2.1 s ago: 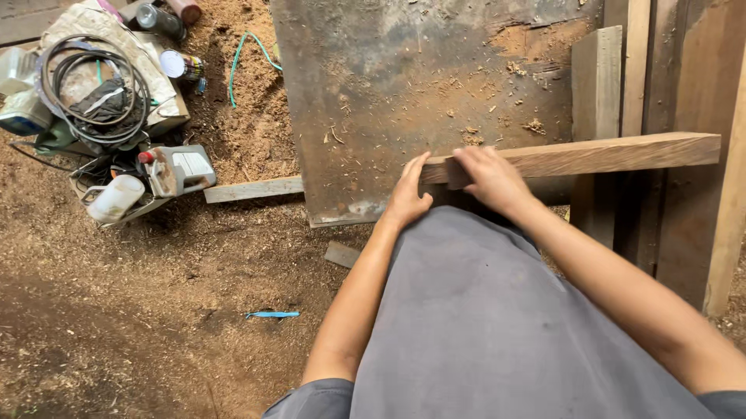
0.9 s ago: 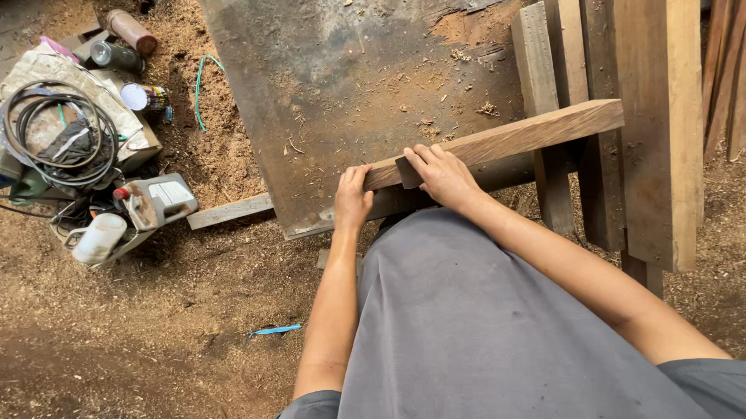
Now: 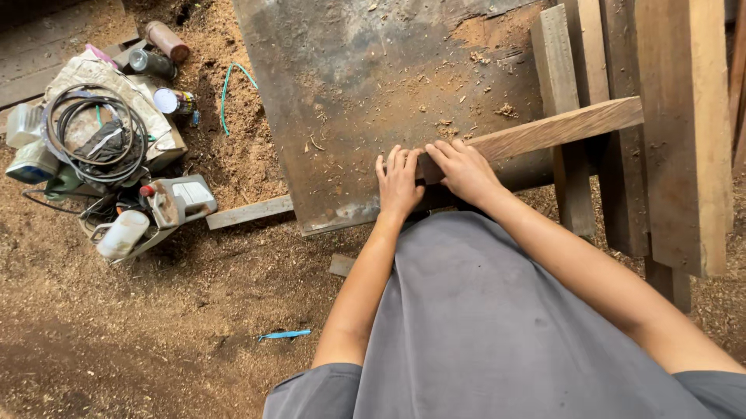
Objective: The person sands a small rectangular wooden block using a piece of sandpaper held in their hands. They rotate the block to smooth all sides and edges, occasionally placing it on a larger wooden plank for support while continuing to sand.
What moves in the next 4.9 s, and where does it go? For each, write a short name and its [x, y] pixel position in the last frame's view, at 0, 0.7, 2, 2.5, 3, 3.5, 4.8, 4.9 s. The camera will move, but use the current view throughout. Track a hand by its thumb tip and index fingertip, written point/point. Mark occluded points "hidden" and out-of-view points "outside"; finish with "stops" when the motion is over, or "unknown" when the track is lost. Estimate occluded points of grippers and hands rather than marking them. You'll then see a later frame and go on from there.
long brown wooden block: [521, 139] [508, 147] [504, 147] [508, 145] [506, 145] [503, 151] [501, 146] [503, 144]
dark folded sandpaper: [429, 169] [492, 155] [453, 162] [457, 158] [471, 165] [474, 169] [474, 149] [464, 150]
left hand: [418, 190]/[418, 153] [435, 177]/[439, 150] [435, 172]/[436, 155] [434, 172]/[437, 152] [430, 172]/[434, 155] [431, 176]/[434, 156] [431, 172]/[435, 151] [431, 171]/[436, 150]
right hand: [446, 183]/[431, 147] [492, 173]/[482, 135] [469, 177]/[456, 136] [472, 176]/[458, 135] [484, 180]/[471, 138] [485, 181]/[469, 140] [484, 167]/[475, 125] [476, 169]/[464, 129]

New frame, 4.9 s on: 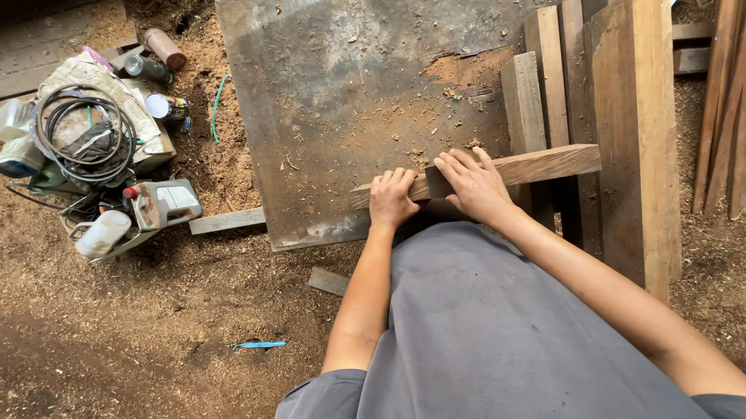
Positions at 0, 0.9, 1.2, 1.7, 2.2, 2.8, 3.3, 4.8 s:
dark folded sandpaper: [439, 180] [443, 188] [451, 184] [461, 185] [479, 182] [470, 180] [467, 177] [462, 175]
left hand: [411, 197]/[416, 178] [413, 200]/[414, 178] [412, 200]/[413, 179] [410, 200]/[413, 179] [422, 201]/[418, 173] [445, 199]/[446, 172] [445, 200]/[445, 166] [450, 202]/[453, 164]
right hand: [451, 200]/[440, 160] [456, 205]/[446, 165] [461, 201]/[454, 163] [467, 195]/[463, 167] [485, 196]/[483, 160] [475, 194]/[475, 159] [472, 192]/[473, 156] [474, 194]/[471, 151]

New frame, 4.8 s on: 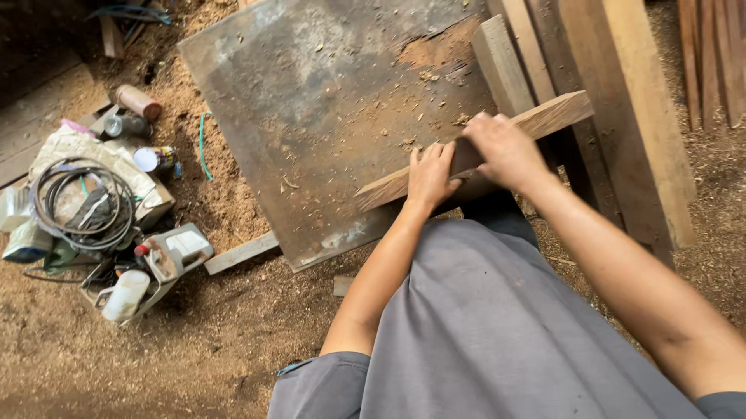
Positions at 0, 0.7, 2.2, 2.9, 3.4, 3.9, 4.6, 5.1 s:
long brown wooden block: [478, 150] [472, 182] [416, 246] [412, 229] [389, 220] [381, 215] [382, 225] [382, 232]
dark folded sandpaper: [466, 155] [507, 186] [463, 233] [460, 211] [412, 203] [407, 216] [392, 233] [388, 224]
left hand: [458, 184]/[453, 146] [441, 206]/[443, 174] [443, 262]/[418, 219] [455, 244]/[407, 198] [446, 226]/[393, 189] [431, 216]/[383, 185] [429, 221]/[378, 178] [440, 231]/[389, 191]
right hand: [481, 171]/[470, 129] [520, 209]/[509, 153] [468, 273]/[425, 191] [464, 231]/[437, 199] [443, 234]/[399, 226] [414, 270]/[380, 223] [404, 274]/[366, 249] [411, 267]/[372, 237]

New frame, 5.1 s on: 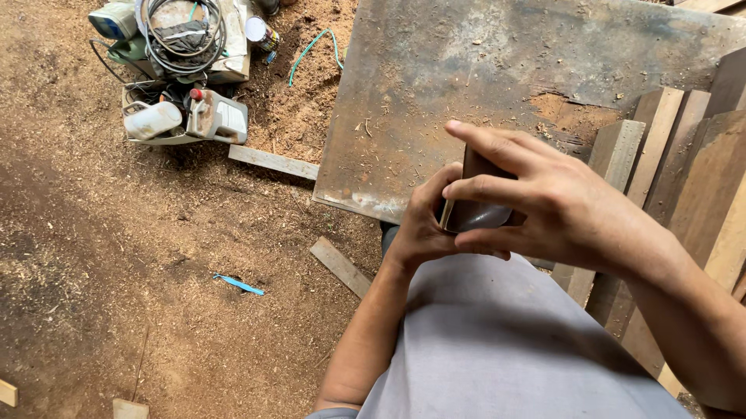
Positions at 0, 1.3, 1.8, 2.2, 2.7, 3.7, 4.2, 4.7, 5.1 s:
long brown wooden block: [445, 212] hidden hidden hidden [451, 209] [456, 209] [467, 217] [483, 220] [488, 218]
dark folded sandpaper: [480, 196] [464, 224] [473, 203] [484, 197] [502, 178] [496, 244] [523, 221] [544, 206] [556, 205]
left hand: [495, 245]/[478, 182] [490, 234]/[480, 166] [490, 236]/[472, 176] [499, 235]/[487, 183] [500, 246]/[483, 173] [490, 239]/[478, 186] [492, 248]/[479, 194] [496, 259]/[485, 193] [501, 258]/[490, 189]
right hand: [469, 245]/[459, 196] [454, 282]/[440, 226] [462, 247]/[441, 171] [470, 255]/[483, 218] [480, 218]/[475, 189] [490, 315]/[514, 272] [512, 287]/[533, 251] [540, 239]/[503, 178] [579, 238]/[526, 184]

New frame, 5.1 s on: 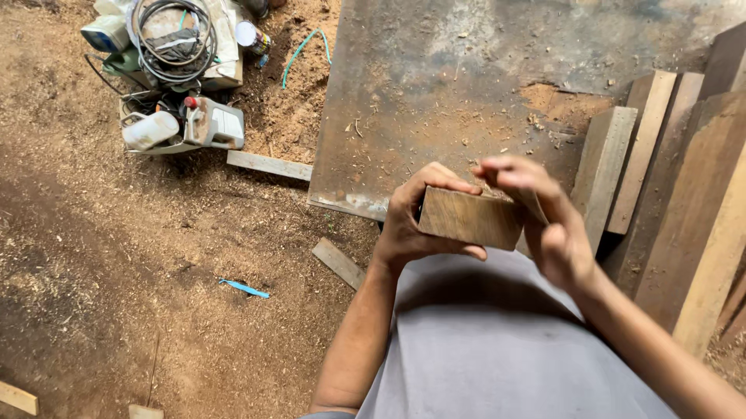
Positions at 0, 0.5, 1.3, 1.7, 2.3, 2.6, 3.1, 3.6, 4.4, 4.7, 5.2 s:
long brown wooden block: [470, 218] [452, 204] [517, 212] [456, 229] [447, 229] [451, 238] [505, 219] [484, 218] [473, 193] [469, 234] [446, 210]
dark folded sandpaper: [532, 204] [511, 200] [459, 228] [516, 212] [499, 202] [509, 207] [454, 235] [510, 241] [516, 201] [514, 205] [461, 245]
left hand: [485, 256]/[470, 188] [486, 239]/[474, 180] [473, 251]/[474, 198] [466, 249]/[470, 190] [470, 244]/[478, 192] [471, 248]/[476, 199] [470, 250]/[478, 198] [477, 246]/[481, 186] [475, 226]/[470, 169] [471, 257]/[481, 203] [457, 257]/[476, 200]
right hand: [554, 237]/[502, 183] [471, 247]/[469, 195] [418, 247]/[419, 202] [479, 232]/[484, 188] [465, 236]/[464, 218] [466, 230]/[471, 210] [432, 266]/[419, 246] [468, 259]/[465, 240] [476, 224]/[472, 204] [491, 221]/[482, 202] [428, 280]/[409, 257]

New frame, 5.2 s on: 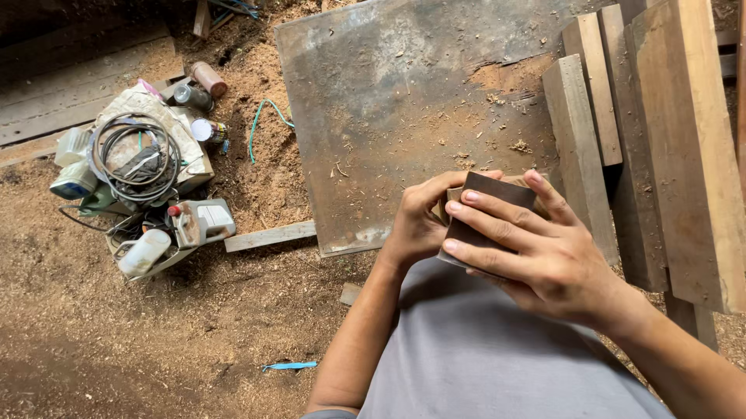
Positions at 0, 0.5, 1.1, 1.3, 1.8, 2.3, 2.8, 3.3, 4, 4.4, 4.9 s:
long brown wooden block: [459, 196] [455, 198] [462, 200] [462, 200] [506, 188] [471, 199] [463, 199] [493, 188] [465, 198] [463, 188] [472, 204]
dark folded sandpaper: [490, 219] [491, 196] [497, 186] [511, 171] [476, 225] [498, 202] [518, 182] [488, 225] [521, 184] [513, 183] [529, 166]
left hand: [488, 232]/[481, 175] [490, 231]/[485, 176] [485, 219]/[478, 171] [488, 222]/[475, 169] [488, 218]/[481, 164] [492, 226]/[487, 171] [484, 225]/[477, 171] [481, 225]/[477, 167] [481, 223]/[477, 170] [492, 218]/[480, 160] [504, 213]/[480, 160]
right hand: [474, 263]/[450, 250] [476, 245]/[463, 208] [479, 229]/[469, 203] [498, 202]/[490, 168] [463, 255]/[448, 228] [484, 244]/[474, 214] [498, 208]/[494, 181] [474, 254]/[463, 245] [494, 215]/[503, 200] [489, 226]/[492, 202] [515, 216]/[512, 187]

